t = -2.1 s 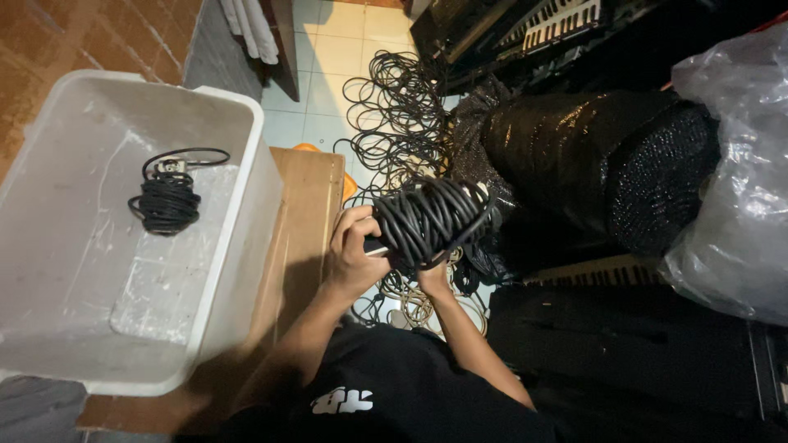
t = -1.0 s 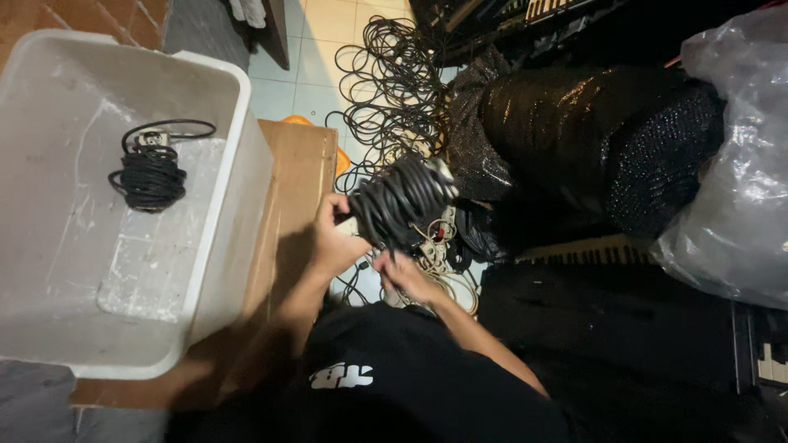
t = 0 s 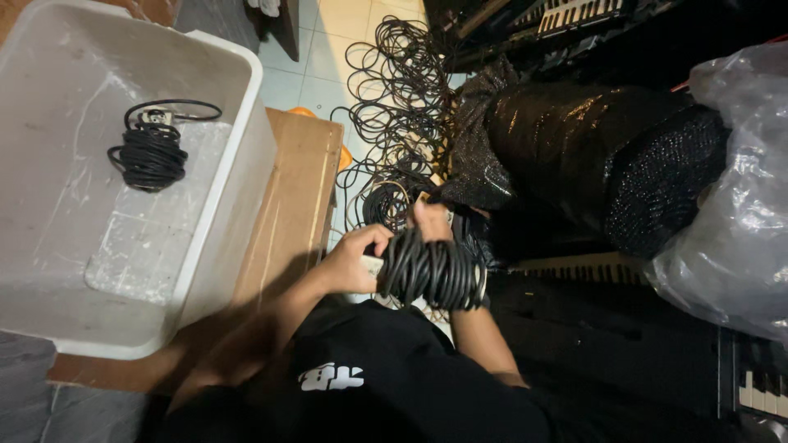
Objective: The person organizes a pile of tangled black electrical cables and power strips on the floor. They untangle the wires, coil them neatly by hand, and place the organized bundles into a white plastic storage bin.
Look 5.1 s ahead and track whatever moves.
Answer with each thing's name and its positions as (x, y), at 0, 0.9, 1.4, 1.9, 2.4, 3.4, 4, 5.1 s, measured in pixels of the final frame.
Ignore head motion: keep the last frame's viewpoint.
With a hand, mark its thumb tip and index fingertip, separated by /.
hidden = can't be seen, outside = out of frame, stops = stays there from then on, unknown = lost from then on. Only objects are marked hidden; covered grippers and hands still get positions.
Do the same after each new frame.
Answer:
power strip with thick black coiled cord: (431, 273) (400, 219) (452, 260) (386, 182) (435, 293) (387, 186) (440, 225) (400, 191)
left hand: (393, 277)/(377, 253) (365, 222)/(380, 209) (396, 258)/(386, 254) (349, 191)/(357, 186) (398, 284)/(397, 270) (370, 209)/(340, 196) (397, 229)/(376, 218) (358, 204)/(363, 193)
right hand: (424, 205)/(414, 228) (425, 264)/(430, 261) (424, 226)/(421, 243) (397, 299)/(397, 299) (435, 225)/(451, 220) (421, 270)/(423, 265) (385, 223)/(383, 222) (400, 286)/(412, 297)

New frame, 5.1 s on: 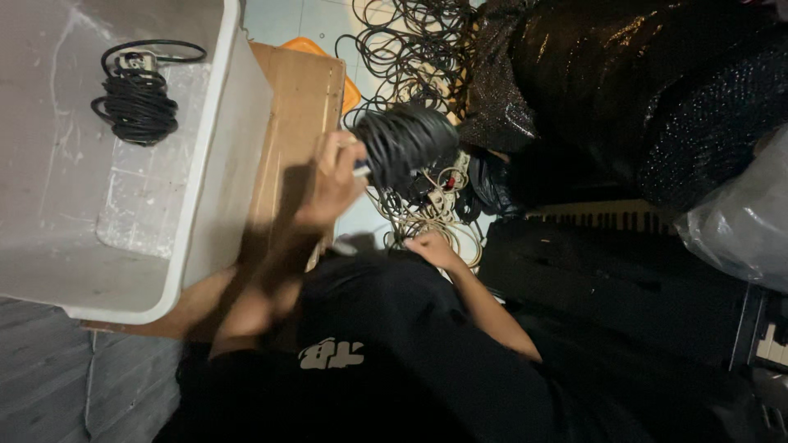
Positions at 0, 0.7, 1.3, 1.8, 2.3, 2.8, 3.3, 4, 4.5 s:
power strip with thick black coiled cord: (404, 143) (415, 215) (421, 154) (391, 174) (442, 257) (426, 170) (434, 177) (439, 222) (369, 124)
left hand: (354, 162)/(359, 152) (386, 212)/(383, 203) (362, 175)/(353, 166) (350, 182)/(363, 161) (412, 251)/(397, 224) (375, 195)/(338, 184) (394, 203)/(363, 182) (389, 224)/(376, 216) (336, 168)/(304, 164)
right hand: (407, 242)/(419, 253) (414, 160)/(433, 139) (399, 212)/(396, 238) (408, 233)/(432, 228) (434, 179)/(420, 179) (426, 241)/(423, 255) (431, 207)/(429, 215) (467, 169)/(477, 156) (426, 216)/(427, 245)

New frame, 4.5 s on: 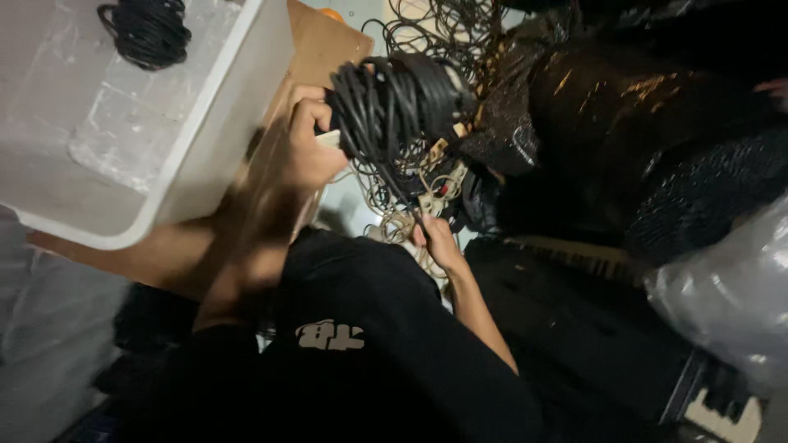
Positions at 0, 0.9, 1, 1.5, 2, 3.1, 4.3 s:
power strip with thick black coiled cord: (394, 106) (390, 159) (375, 148) (322, 114) (295, 106) outside (69, 97)
left hand: (353, 139)/(323, 125) (348, 186)/(331, 184) (328, 176)/(313, 174) (299, 156)/(282, 124) (281, 164)/(215, 122) (30, 23)/outside (83, 139)/(29, 90)
right hand: (424, 214)/(417, 243) (390, 160)/(379, 163) (397, 163)/(376, 163) (350, 122)/(384, 61) (346, 108)/(343, 60) outside (92, 114)/(72, 78)

